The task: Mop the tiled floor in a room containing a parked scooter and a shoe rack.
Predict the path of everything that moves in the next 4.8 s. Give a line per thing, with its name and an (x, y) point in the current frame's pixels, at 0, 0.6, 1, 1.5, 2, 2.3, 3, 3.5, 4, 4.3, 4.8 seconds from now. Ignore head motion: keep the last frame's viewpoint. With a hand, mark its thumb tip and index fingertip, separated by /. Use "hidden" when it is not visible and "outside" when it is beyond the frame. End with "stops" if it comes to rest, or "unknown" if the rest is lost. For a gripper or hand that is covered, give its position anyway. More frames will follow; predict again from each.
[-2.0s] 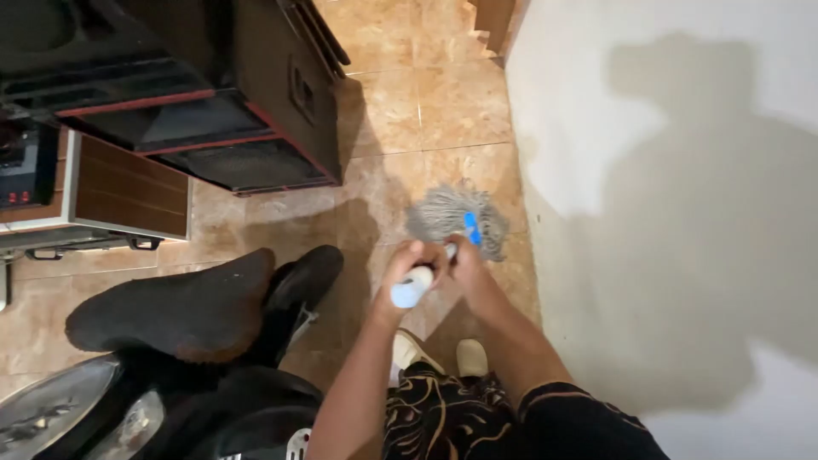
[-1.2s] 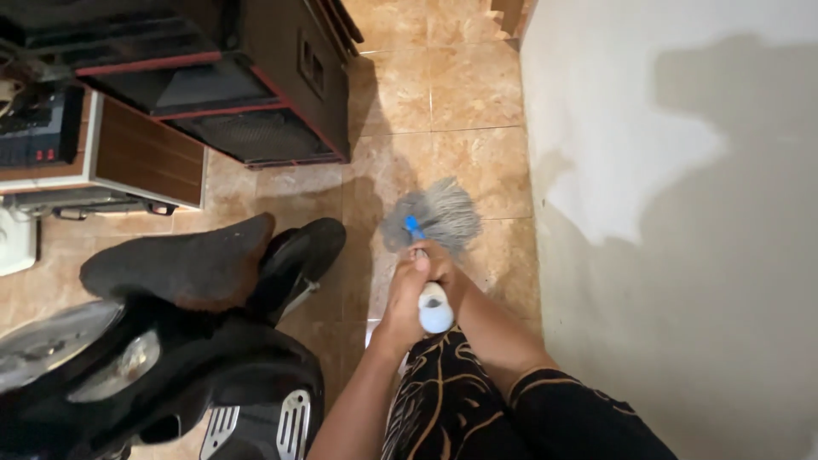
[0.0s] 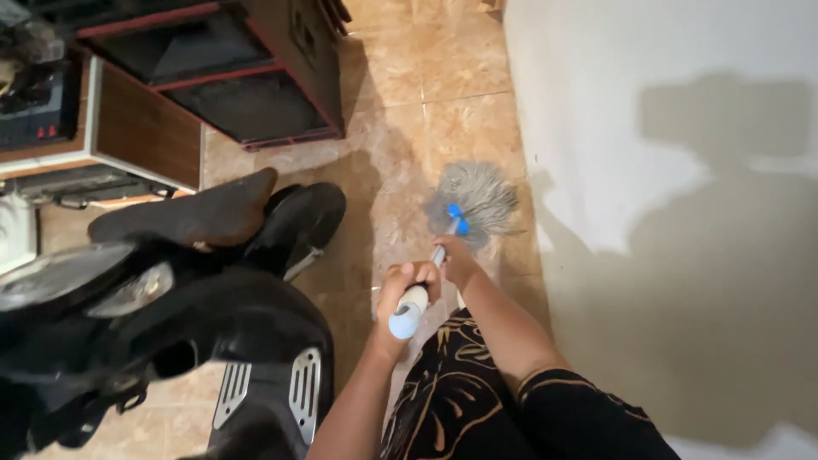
grey string mop with blue clamp: (440, 254) (445, 273) (515, 316) (474, 312) (408, 336) (391, 360) (325, 449) outside outside outside outside
left hand: (406, 263)/(425, 294) (428, 308)/(439, 334) (505, 349)/(506, 379) (478, 420)/(494, 421) (385, 431)/(423, 449) outside outside outside outside outside outside
right hand: (436, 244)/(439, 237) (424, 302)/(427, 296) (503, 288)/(506, 291) (455, 277)/(457, 278) (406, 313)/(412, 313) (387, 323)/(392, 324) (335, 385)/(341, 385) outside (352, 404)/(357, 404) (346, 432)/(351, 433) outside

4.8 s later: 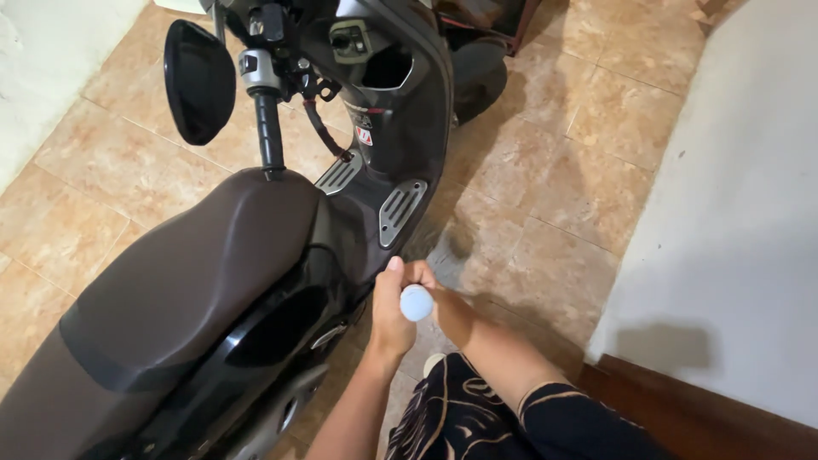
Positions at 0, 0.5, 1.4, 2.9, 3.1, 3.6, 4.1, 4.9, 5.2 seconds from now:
grey string mop with blue clamp: (418, 296) (500, 250) (558, 258) (631, 295) (630, 301) (584, 381) outside outside outside
left hand: (393, 259)/(426, 297) (502, 248)/(516, 287) (597, 221)/(609, 263) (723, 331)/(687, 350) (702, 342)/(670, 362) (614, 444)/outside outside outside outside
right hand: (409, 279)/(408, 286) (483, 240)/(484, 243) (528, 244)/(531, 255) (587, 270)/(589, 272) (596, 272)/(595, 274) (563, 336)/(565, 341) (523, 405)/(521, 406) (503, 413)/(502, 416) (459, 452)/(459, 457)

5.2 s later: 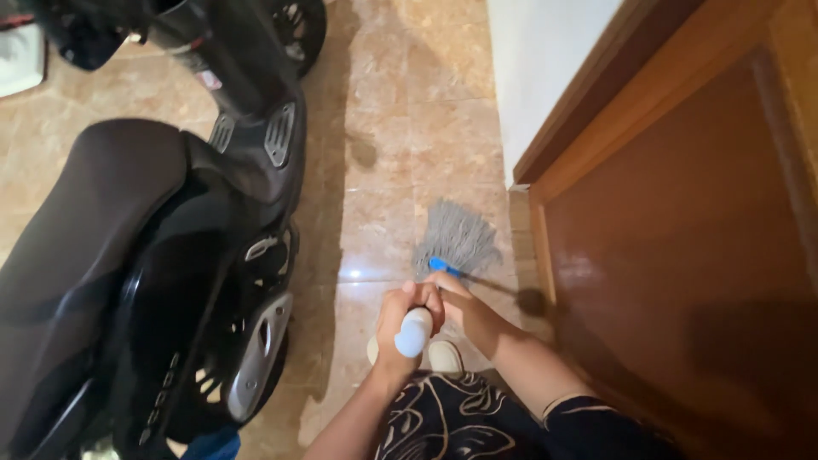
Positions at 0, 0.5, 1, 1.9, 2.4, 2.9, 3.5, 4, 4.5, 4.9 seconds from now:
grey string mop with blue clamp: (432, 277) (397, 279) (381, 303) (343, 288) (252, 383) (251, 376) (208, 444) outside (319, 420) (349, 454)
left hand: (406, 283)/(429, 328) (353, 316)/(390, 338) (337, 372)/(375, 385) (279, 365)/(324, 368) outside outside outside outside outside outside
right hand: (426, 279)/(428, 282) (395, 264)/(398, 269) (381, 283)/(388, 285) (353, 267)/(356, 268) (286, 347)/(291, 345) (287, 325)/(292, 322) (262, 378)/(266, 381) (271, 428)/(272, 432) (352, 354)/(355, 359) (378, 385)/(378, 395)

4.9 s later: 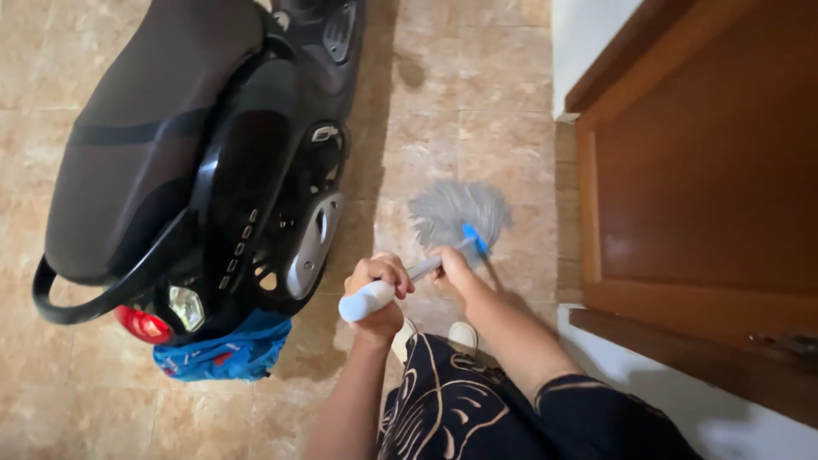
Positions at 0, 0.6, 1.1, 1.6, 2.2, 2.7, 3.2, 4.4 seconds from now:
grey string mop with blue clamp: (429, 264) (498, 251) (526, 270) (470, 314) (354, 301) (425, 282) (486, 201) (473, 135)
left hand: (357, 313)/(390, 282) (506, 310)/(517, 284) (548, 347)/(544, 325) (426, 365)/(441, 358) (240, 421)/(292, 368) (327, 324)/(383, 300) (458, 187)/(476, 190) (401, 55)/(449, 97)
right hand: (433, 249)/(432, 259) (483, 235)/(487, 239) (512, 241)/(515, 243) (480, 283)/(481, 289) (375, 267)/(376, 271) (446, 262)/(448, 269) (487, 199)/(487, 202) (486, 151)/(487, 152)

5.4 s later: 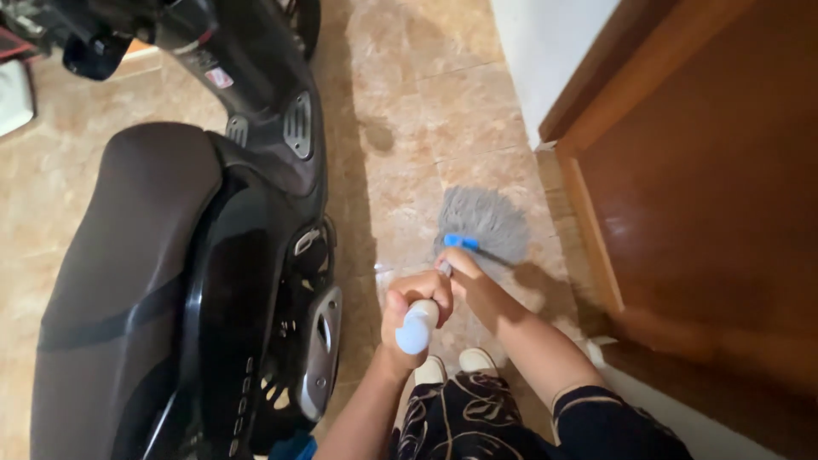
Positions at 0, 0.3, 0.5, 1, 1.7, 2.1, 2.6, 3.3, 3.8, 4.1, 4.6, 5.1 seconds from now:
grey string mop with blue clamp: (445, 268) (443, 259) (435, 261) (418, 268) (395, 269) (358, 368) (352, 369) outside outside outside outside outside
left hand: (390, 295)/(436, 319) (433, 331)/(457, 338) (421, 333)/(450, 337) (374, 303)/(426, 322) (396, 342)/(401, 342) outside outside outside outside outside outside outside
right hand: (444, 245)/(444, 249) (431, 235)/(432, 240) (427, 236)/(427, 240) (414, 257)/(417, 261) (394, 239)/(395, 244) (363, 327)/(367, 332) (356, 325)/(366, 331) (350, 391)/(355, 397) outside outside outside (442, 416)/(447, 417)

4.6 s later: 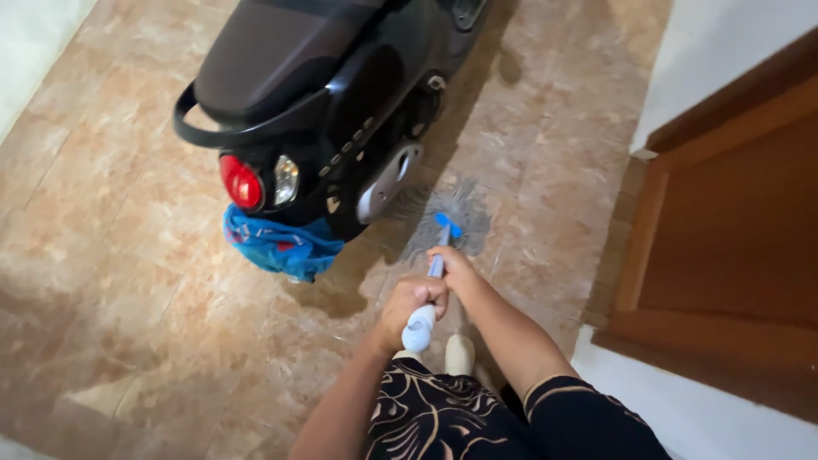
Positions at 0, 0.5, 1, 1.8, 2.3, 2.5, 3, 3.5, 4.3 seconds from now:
grey string mop with blue clamp: (437, 264) (497, 257) (513, 260) (559, 266) (509, 328) (492, 342) (531, 341) (547, 381) (353, 355)
left hand: (420, 291)/(427, 315) (504, 277)/(503, 303) (542, 262)/(540, 301) (608, 305)/(593, 324) (520, 367)/(502, 386) (498, 376)/(479, 398) (552, 386)/(530, 404) (569, 402)/(542, 435) (270, 375)/(263, 408)
right hand: (427, 250)/(432, 253) (482, 241)/(485, 244) (493, 257)/(491, 262) (538, 240)/(535, 248) (505, 308)/(495, 316) (489, 314)/(484, 321) (522, 311)/(518, 316) (544, 352)/(540, 354) (390, 326)/(377, 331)

